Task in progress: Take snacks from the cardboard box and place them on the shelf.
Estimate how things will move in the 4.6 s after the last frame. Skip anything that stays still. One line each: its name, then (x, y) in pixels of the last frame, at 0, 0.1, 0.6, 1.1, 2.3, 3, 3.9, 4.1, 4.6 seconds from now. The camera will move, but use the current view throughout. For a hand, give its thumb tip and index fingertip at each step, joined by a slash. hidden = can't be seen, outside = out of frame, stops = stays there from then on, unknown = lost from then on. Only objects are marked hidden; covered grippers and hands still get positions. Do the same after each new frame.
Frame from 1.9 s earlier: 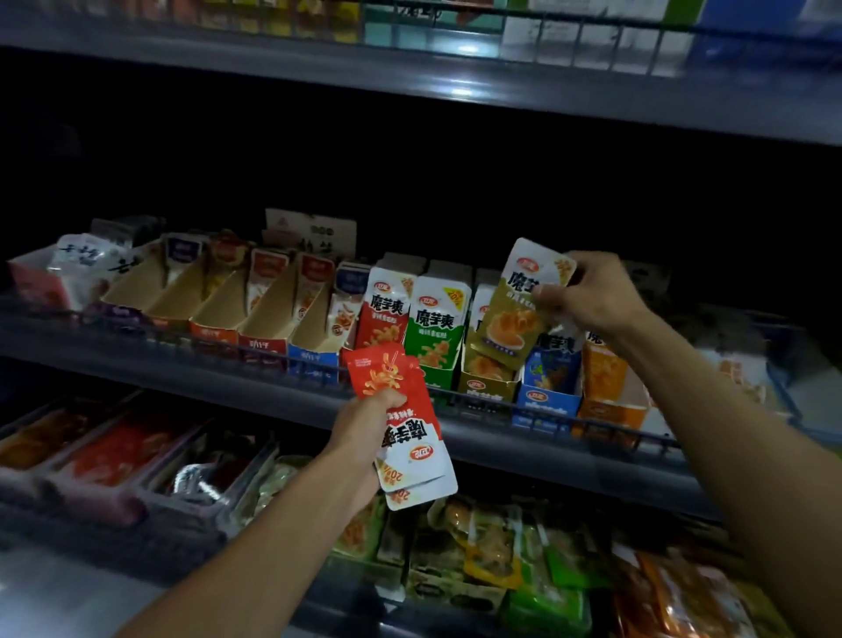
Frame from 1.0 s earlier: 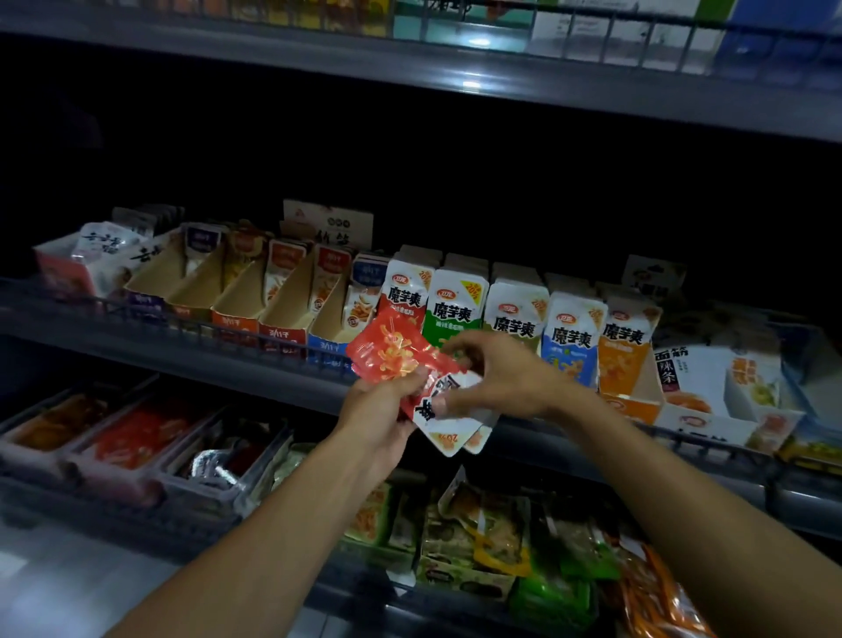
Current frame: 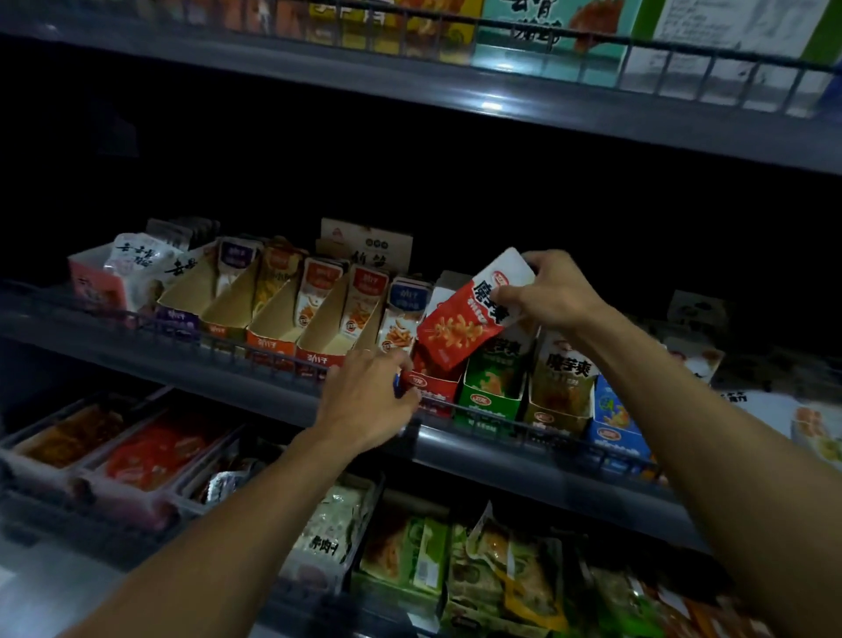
pair of red snack packets: (474, 310) (463, 318) (441, 339) (442, 338) hidden hidden hidden hidden hidden
left hand: (421, 387)/(413, 364) (424, 394)/(417, 356) (427, 391)/(419, 360) (419, 373)/(412, 358) outside outside outside outside outside
right hand: (489, 289)/(502, 275) (474, 289)/(486, 273) (447, 326)/(450, 278) (436, 308)/(453, 283) outside outside outside outside outside

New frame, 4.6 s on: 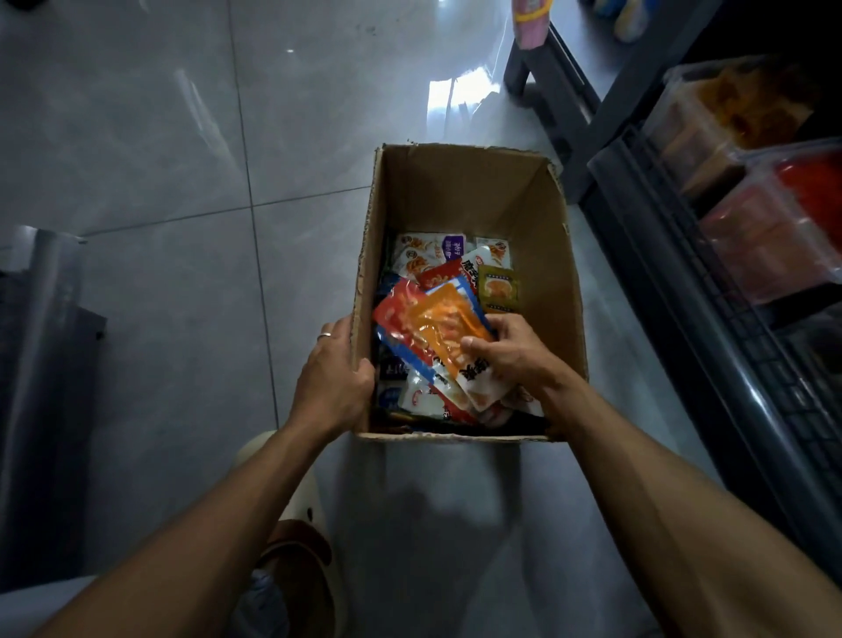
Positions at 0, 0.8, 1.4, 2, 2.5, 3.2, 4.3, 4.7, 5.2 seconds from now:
orange snack packet: (457, 342) (562, 318) outside hidden hidden hidden hidden hidden hidden
red snack packet: (405, 320) (492, 268) outside hidden hidden hidden hidden hidden hidden
pair of blue snack packets: (410, 358) (456, 285) outside hidden hidden hidden hidden hidden hidden
stack of red snack packets: hidden (527, 441) outside hidden hidden hidden hidden hidden hidden
left hand: (367, 350)/(360, 315) (526, 283)/(534, 284) outside unknown
right hand: (458, 337)/(459, 332) (571, 307)/(558, 293) outside unknown

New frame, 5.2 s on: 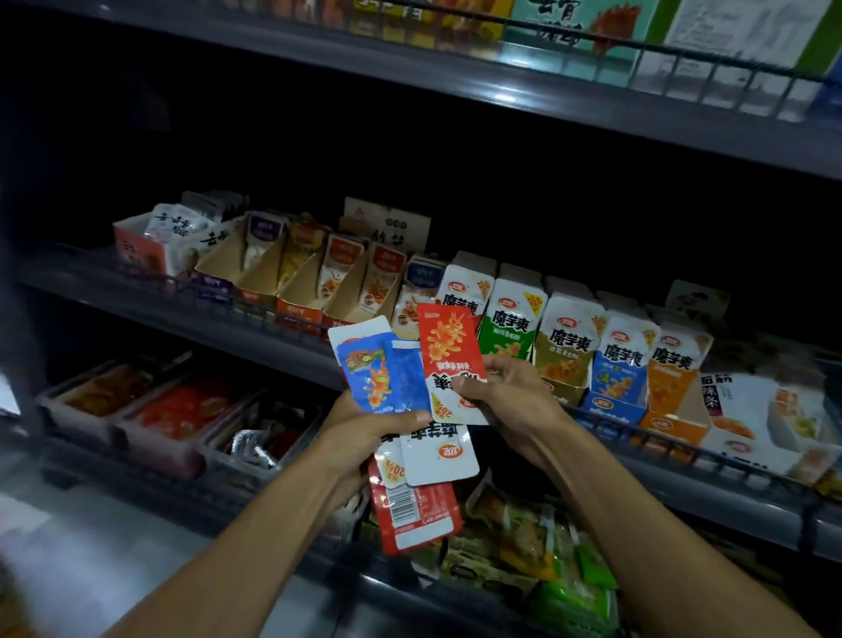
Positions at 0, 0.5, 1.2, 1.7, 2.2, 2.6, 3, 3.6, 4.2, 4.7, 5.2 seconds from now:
red snack packet: (453, 364) (461, 370) (462, 351) (460, 302) stops
pair of blue snack packets: (399, 395) (367, 366) (375, 356) (372, 351) (374, 358) (399, 369) (392, 368) (420, 388) (485, 418) (558, 411) (683, 370)
stack of red snack packets: (412, 502) (394, 467) (400, 453) (390, 439) (390, 448) (404, 464) (377, 451) (384, 458) (415, 435) (501, 445) (541, 424)
left hand: (431, 421)/(422, 388) (390, 374)/(385, 358) (396, 365)/(390, 350) (388, 358)/(381, 347) (389, 363)/(384, 350) (380, 370)/(397, 357) (376, 377)/(379, 368) (405, 384)/(407, 373) (440, 393)/(438, 377) (524, 405)/(521, 391) (562, 394)/(551, 383)
right hand: (448, 383)/(457, 374) (487, 370)/(489, 359) (489, 337)/(490, 333) (473, 281)/(482, 274) (447, 293)/(462, 295) (410, 382)/(412, 377) (423, 367)/(411, 363) (411, 394)/(410, 388) (488, 429)/(472, 404) (585, 395)/(596, 387) (713, 380)/(729, 373)

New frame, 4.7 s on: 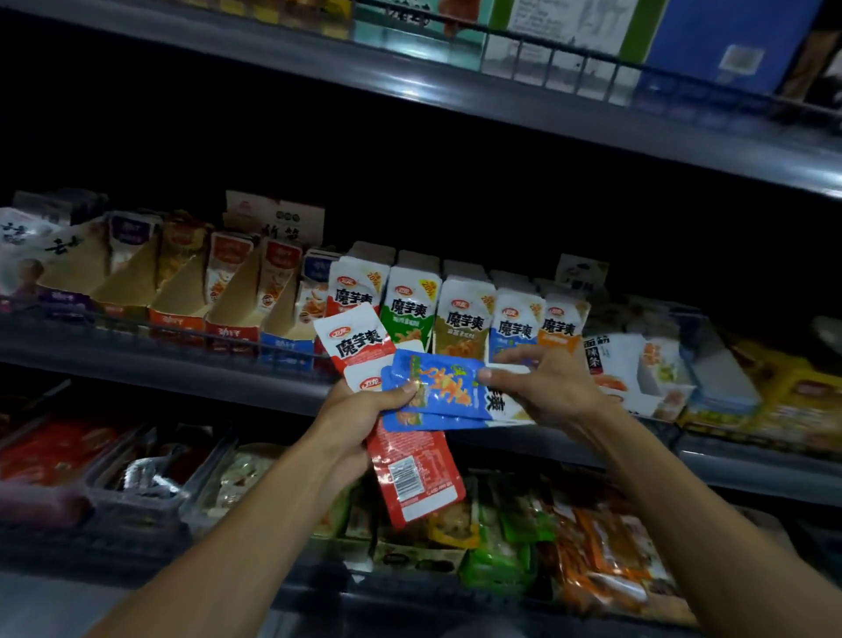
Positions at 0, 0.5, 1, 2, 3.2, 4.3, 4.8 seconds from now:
pair of blue snack packets: (454, 392) (566, 337) (522, 337) (507, 329) stops
stack of red snack packets: (399, 434) (441, 406) (454, 394) (408, 405) (302, 391) (326, 361) (380, 326)
left hand: (419, 391)/(414, 378) (458, 375)/(448, 365) (474, 368)/(467, 357) (384, 345)/(408, 366) (274, 420)/(289, 391) (269, 364)/(281, 363) (323, 351)/(320, 355)
right hand: (474, 373)/(486, 364) (588, 343)/(599, 335) (527, 328)/(532, 282) (421, 423)/(423, 409) (321, 347)/(346, 326) (361, 349)/(360, 347) (393, 324)/(407, 309)

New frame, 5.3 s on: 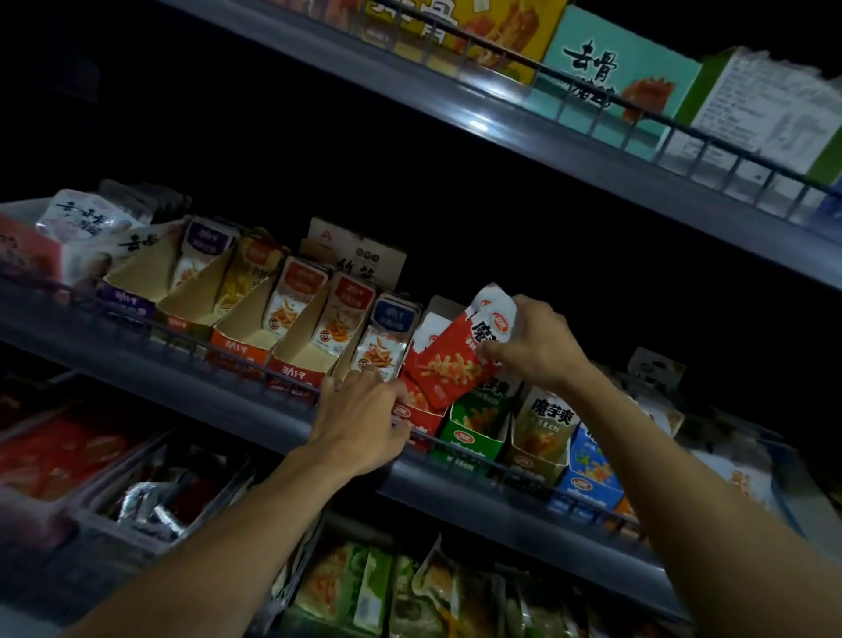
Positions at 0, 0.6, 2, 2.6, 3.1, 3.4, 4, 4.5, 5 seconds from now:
stack of red snack packets: (460, 350) (427, 365) hidden hidden hidden hidden hidden hidden hidden
left hand: (414, 413)/(409, 387) (413, 415)/(408, 387) outside outside outside outside outside outside outside
right hand: (475, 342)/(496, 307) (431, 358)/(429, 308) outside outside outside outside outside outside outside

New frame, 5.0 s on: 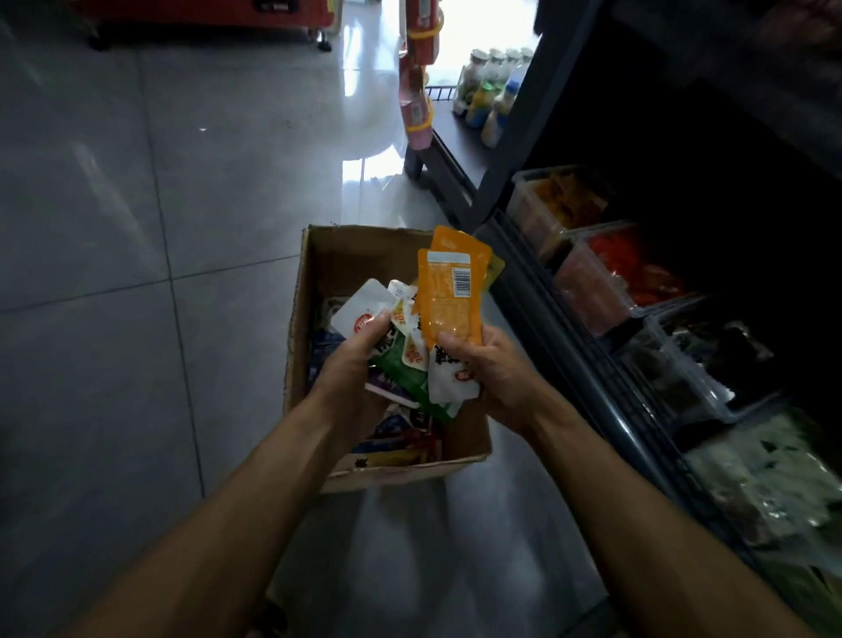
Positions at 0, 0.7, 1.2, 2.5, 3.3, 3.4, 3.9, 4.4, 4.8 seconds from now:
pair of orange snack packets: (451, 309) (724, 309) outside hidden hidden hidden hidden hidden hidden
gold and green snack packets: (392, 353) (631, 400) outside outside hidden hidden hidden hidden hidden
left hand: (392, 312)/(422, 318) (660, 395)/(672, 371) outside unknown
right hand: (436, 337)/(426, 326) (746, 334)/(724, 317) outside unknown

